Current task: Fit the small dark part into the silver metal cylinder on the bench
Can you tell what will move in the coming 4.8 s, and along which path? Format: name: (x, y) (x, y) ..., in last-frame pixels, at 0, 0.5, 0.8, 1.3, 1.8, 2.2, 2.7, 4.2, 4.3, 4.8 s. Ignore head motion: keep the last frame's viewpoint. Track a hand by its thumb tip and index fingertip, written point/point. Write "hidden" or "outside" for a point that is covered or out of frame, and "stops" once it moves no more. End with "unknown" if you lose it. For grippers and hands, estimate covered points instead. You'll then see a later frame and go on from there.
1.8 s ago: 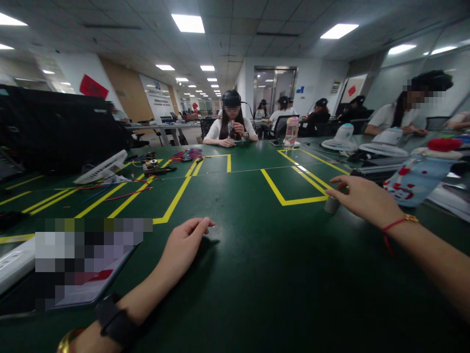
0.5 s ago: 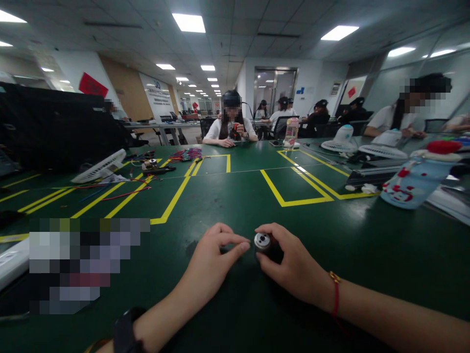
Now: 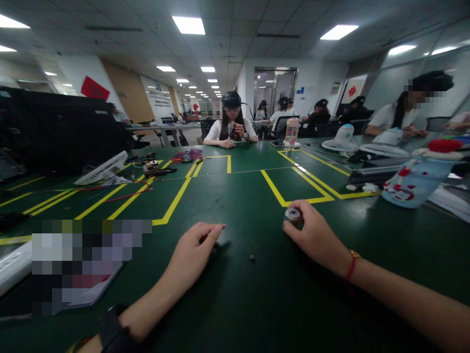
silver metal cylinder: (292, 217) (325, 203) (325, 203) (325, 203) (325, 203) (323, 205) (268, 235) (275, 234) (299, 214) (328, 204)
left hand: (223, 226)/(228, 227) (216, 223)/(221, 226) (216, 224)/(220, 228) (216, 224)/(220, 228) (216, 224)/(220, 229) (216, 224)/(220, 228) (216, 224)/(220, 228) (231, 234)/(238, 230) (216, 224)/(220, 221) (209, 221)/(212, 219)
right hand: (289, 222)/(289, 211) (287, 221)/(286, 197) (272, 239)/(265, 240) (329, 189)/(330, 195) (326, 193)/(329, 196) (326, 194)/(322, 192) (274, 239)/(266, 218) (276, 240)/(268, 221) (296, 216)/(294, 204) (314, 201)/(321, 185)

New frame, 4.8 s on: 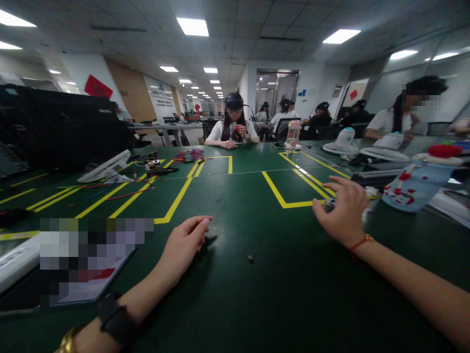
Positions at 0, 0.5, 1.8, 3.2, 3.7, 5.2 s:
silver metal cylinder: (329, 206) hidden (327, 211) (267, 245) (330, 211) (325, 209)
left hand: (210, 220)/(213, 219) (211, 221)/(214, 222) (211, 222)/(215, 223) (255, 257)/(257, 256) (209, 228)/(213, 224) (211, 240)/(215, 248)
right hand: (314, 203)/(322, 188) (303, 206)/(298, 203) (321, 202)/(335, 201) (266, 256)/(264, 240) (323, 215)/(327, 201) (332, 200)/(328, 195)

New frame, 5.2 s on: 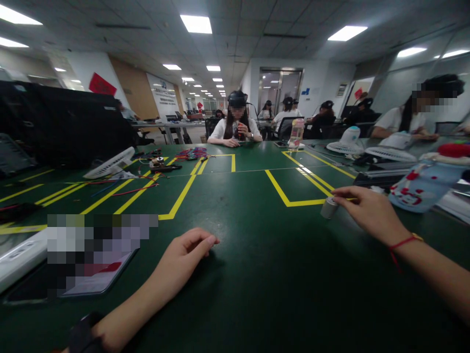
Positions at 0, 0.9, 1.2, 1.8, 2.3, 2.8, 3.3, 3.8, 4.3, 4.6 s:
silver metal cylinder: (329, 208) (329, 208) (328, 208) (280, 233) (263, 246) (264, 245) (278, 243) (343, 203) stops
small dark part: hidden hidden hidden (283, 221) (264, 239) (264, 237) (259, 255) (258, 255) hidden hidden
left hand: (216, 236)/(220, 245) (215, 238)/(219, 245) (216, 237)/(220, 245) (218, 237)/(221, 244) (231, 241)/(236, 238) (257, 229)/(262, 230) (255, 251)/(258, 242) (214, 224)/(220, 225) (218, 229)/(223, 231) (220, 229)/(224, 232)
right hand: (336, 198)/(333, 193) (335, 195)/(334, 187) (333, 197)/(334, 189) (288, 234)/(283, 218) (268, 258)/(265, 230) (270, 263)/(262, 232) (282, 255)/(275, 228) (331, 205)/(341, 187) (291, 225)/(286, 224) (355, 192)/(355, 197)

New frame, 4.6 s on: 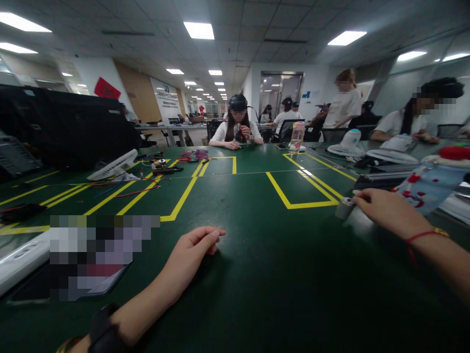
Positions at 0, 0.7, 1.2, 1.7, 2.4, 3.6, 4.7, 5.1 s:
silver metal cylinder: (344, 208) (344, 208) (309, 207) (262, 251) (269, 247) (356, 216) stops
small dark part: hidden hidden hidden (261, 245) (260, 256) (259, 261) hidden hidden
left hand: (220, 230)/(225, 234) (219, 232)/(225, 235) (223, 232)/(227, 236) (238, 240)/(243, 236) (258, 258)/(264, 256) (222, 234)/(225, 238) stops
right hand: (355, 194)/(356, 199) (347, 196)/(349, 200) (315, 207)/(310, 197) (268, 270)/(264, 227) (273, 264)/(264, 234) (265, 261)/(258, 266) (357, 200)/(364, 202) (358, 202)/(364, 204)

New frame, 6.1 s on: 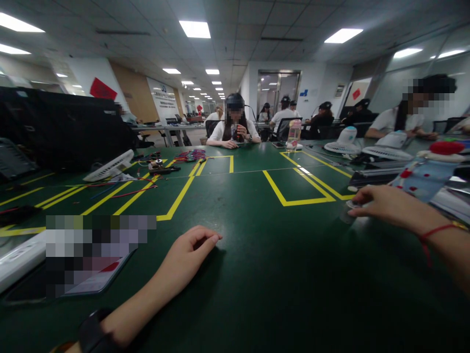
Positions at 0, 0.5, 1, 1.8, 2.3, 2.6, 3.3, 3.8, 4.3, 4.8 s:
silver metal cylinder: (349, 213) (256, 254) (259, 251) (330, 206) (348, 209) (348, 209) (348, 209) (343, 210) (327, 204) (260, 245)
small dark part: hidden hidden (258, 246) (254, 259) (254, 259) hidden hidden hidden hidden (262, 239)
left hand: (218, 236)/(222, 241) (219, 235)/(223, 241) (254, 238)/(258, 239) (214, 227)/(218, 228) (213, 226)/(216, 230) (212, 227)/(216, 231) (213, 227)/(216, 231) (213, 228)/(216, 232) (214, 228)/(217, 232) (226, 235)/(231, 233)
right hand: (350, 208)/(356, 203) (265, 260)/(250, 243) (263, 267)/(255, 236) (321, 210)/(325, 200) (270, 255)/(253, 235) (306, 215)/(300, 216) (353, 199)/(355, 203) (345, 196)/(359, 201) (329, 202)/(331, 197) (268, 257)/(260, 229)

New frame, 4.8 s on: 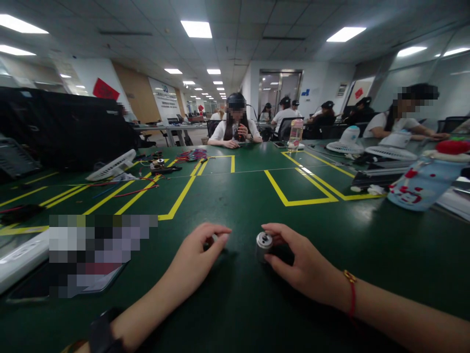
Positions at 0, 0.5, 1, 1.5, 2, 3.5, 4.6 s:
silver metal cylinder: (264, 245) (264, 242) (273, 243) (346, 206) (351, 208) (347, 209) (271, 246)
small dark part: (264, 238) (263, 235) (258, 249) (259, 258) (259, 258) hidden (259, 236)
left hand: (228, 235)/(233, 232) (257, 229)/(263, 230) (256, 248)/(258, 248) (225, 230)/(231, 234) (217, 231)/(225, 235) (220, 235)/(225, 243) (255, 238)/(260, 235)
right hand: (271, 257)/(262, 228) (268, 258)/(259, 230) (273, 257)/(265, 235) (339, 207)/(344, 199) (267, 258)/(255, 246) (346, 203)/(348, 199) (271, 262)/(265, 243)

